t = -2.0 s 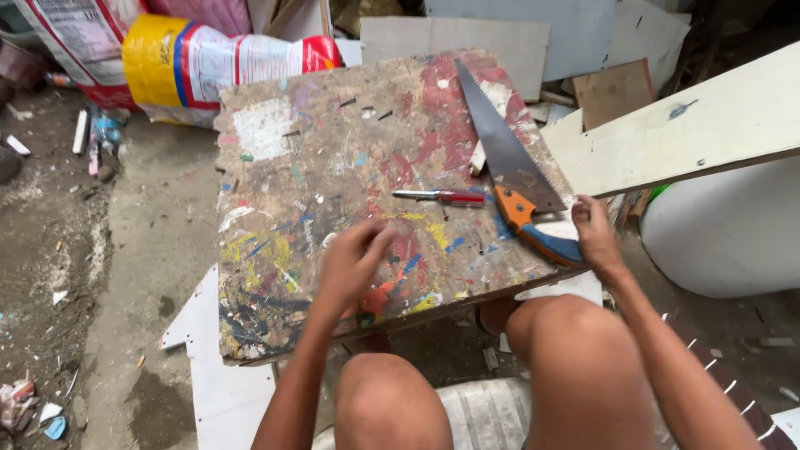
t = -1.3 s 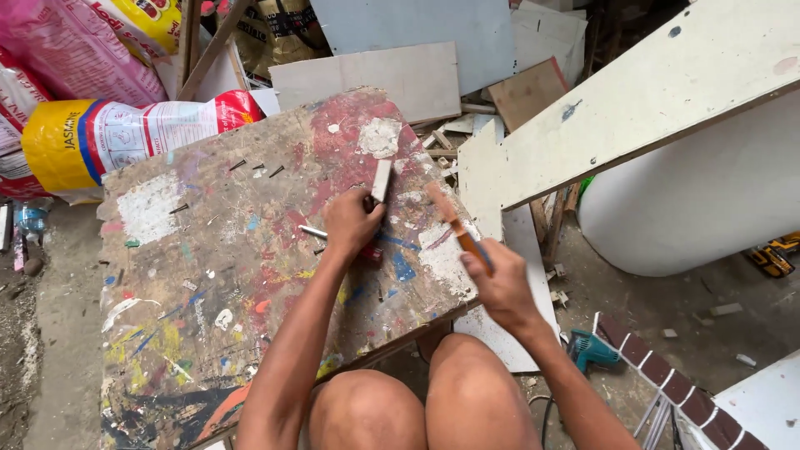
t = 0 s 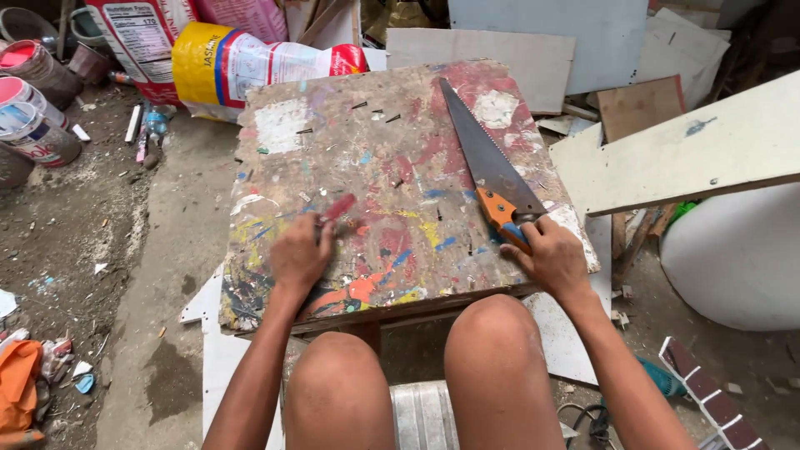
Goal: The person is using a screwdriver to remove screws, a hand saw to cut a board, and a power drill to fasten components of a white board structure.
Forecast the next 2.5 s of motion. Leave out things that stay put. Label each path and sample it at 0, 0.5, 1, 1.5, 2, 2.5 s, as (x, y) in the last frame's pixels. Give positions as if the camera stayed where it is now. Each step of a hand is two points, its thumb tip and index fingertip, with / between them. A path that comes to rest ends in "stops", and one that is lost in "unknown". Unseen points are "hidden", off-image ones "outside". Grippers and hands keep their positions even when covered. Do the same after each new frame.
red-handled screwdriver: (330, 215) (344, 228) (347, 230) (331, 215) (318, 201) (311, 212)
black screw: (439, 214) (439, 214) (443, 215) (403, 203) (361, 189) hidden
left hand: (334, 226)/(320, 223) (345, 229)/(327, 234) (344, 225)/(326, 234) (335, 220)/(322, 225) (323, 218)/(314, 202) (384, 196)/(392, 183)
right hand: (503, 244)/(527, 236) (464, 243)/(465, 235) (450, 226)/(461, 218) (395, 190)/(403, 191) (387, 186)/(379, 178) (492, 237)/(515, 224)

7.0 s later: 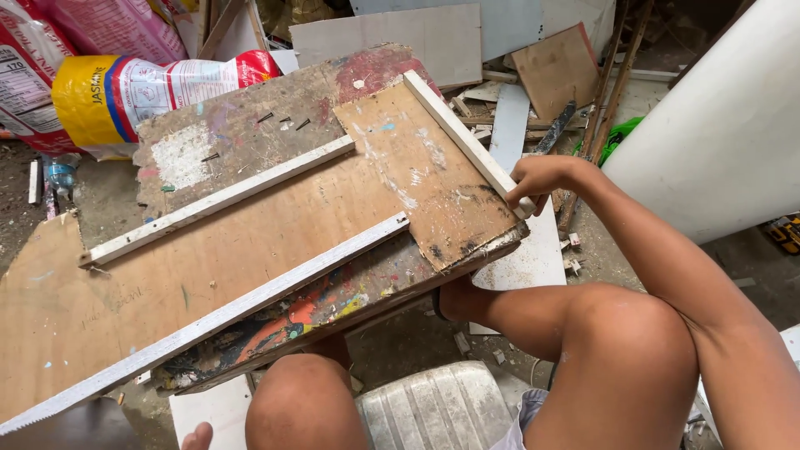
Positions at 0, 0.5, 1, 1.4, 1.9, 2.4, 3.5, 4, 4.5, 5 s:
hand saw with orange and blue handle: hidden hidden (123, 304) (406, 89) (558, 65) (606, 101) (550, 142) (468, 142) (468, 149) (425, 161)
white number-one-shaped board structure: (256, 244) (255, 252) (260, 236) (260, 236) (257, 239) (296, 175) (193, 143) (244, 184) (279, 212) (305, 213)
right hand: (511, 204)/(518, 204) (513, 199)/(516, 198) (496, 152)/(511, 159) (456, 195)/(476, 177) (549, 137)/(557, 150) (581, 169)/(580, 176) (540, 210)/(544, 223) (469, 202)/(484, 186) (469, 175)/(475, 178) (466, 109)/(462, 115)

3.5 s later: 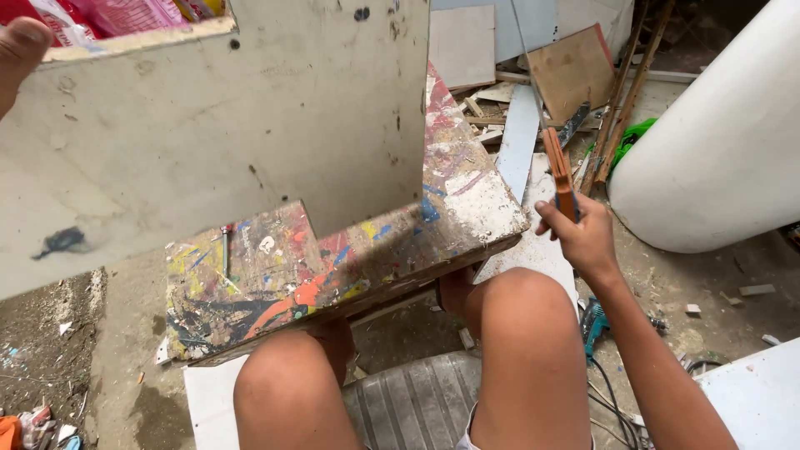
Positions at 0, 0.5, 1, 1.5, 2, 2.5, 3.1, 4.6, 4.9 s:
hand saw with orange and blue handle: (549, 138) (469, 141) (469, 150) (446, 147) stops
white number-one-shaped board structure: (212, 138) (258, 179) (291, 208) (308, 207) (279, 214) (225, 212) (202, 218) (288, 185) (315, 168)
right hand: (539, 205)/(543, 219) (472, 197)/(487, 183) (473, 171)/(479, 175) (465, 104)/(462, 111) (466, 100)/(469, 112) (442, 104)/(442, 110) (416, 105)/(418, 125) (466, 215)/(465, 213) (460, 220)/(461, 218)

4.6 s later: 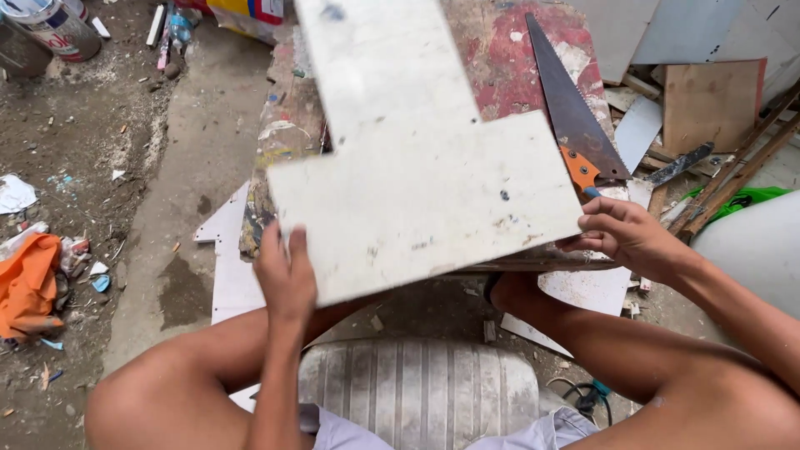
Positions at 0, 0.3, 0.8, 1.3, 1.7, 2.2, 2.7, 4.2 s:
white number-one-shaped board structure: (406, 119) (434, 110) (431, 119) (424, 127) stops
teal power drill: (600, 387) (600, 387) (600, 387) (600, 387) (600, 387) (600, 387) (600, 387) (770, 338)
left hand: (299, 228)/(294, 218) (313, 153)/(313, 165) (381, 244)/(381, 210) (381, 235)/(387, 219) (382, 235)/(386, 218) (408, 238)/(409, 236) (529, 238)/(546, 221) (540, 226)/(546, 228)
right hand: (583, 222)/(580, 219) (570, 223)/(570, 222) (557, 222)/(560, 225) (554, 225)/(549, 224) (556, 226)/(553, 221) outside (599, 389)/(593, 388) (773, 399)/(763, 399)

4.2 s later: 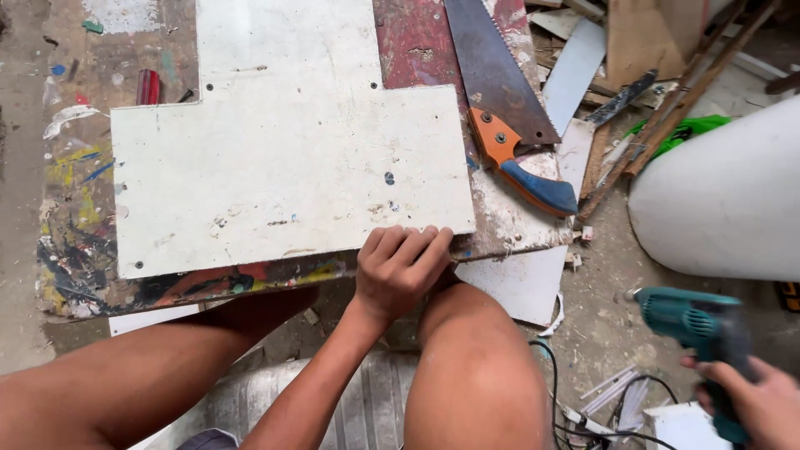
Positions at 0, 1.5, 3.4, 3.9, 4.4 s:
teal power drill: (702, 331) (575, 302) (559, 219) (458, 249) (234, 298)
left hand: (437, 236)/(446, 236) (435, 244)/(439, 238) (423, 245)/(428, 242) (421, 244)/(424, 248) (422, 244)/(423, 247)
right hand: (702, 363)/(693, 362) (725, 308)/(661, 278) (676, 248)/(697, 261) (687, 273)/(667, 245) (566, 273)/(571, 208)

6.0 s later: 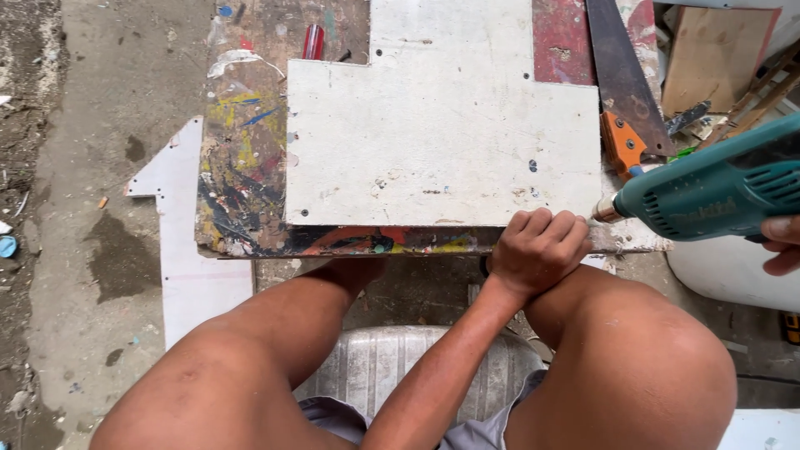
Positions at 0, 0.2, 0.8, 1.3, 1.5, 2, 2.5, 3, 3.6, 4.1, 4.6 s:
teal power drill: hidden (749, 188) (758, 198) (755, 204) (756, 203) (760, 203) (756, 198) (757, 196) outside (688, 161) (589, 166)
left hand: (573, 225)/(568, 237) (577, 225)/(569, 234) (575, 225)/(567, 238) (576, 223)/(564, 242) (578, 223)/(567, 239) (571, 220)/(570, 230) (564, 225)/(575, 221) (557, 230)/(574, 221) (554, 230)/(574, 222) (551, 246)/(568, 225) (546, 256)/(568, 224)

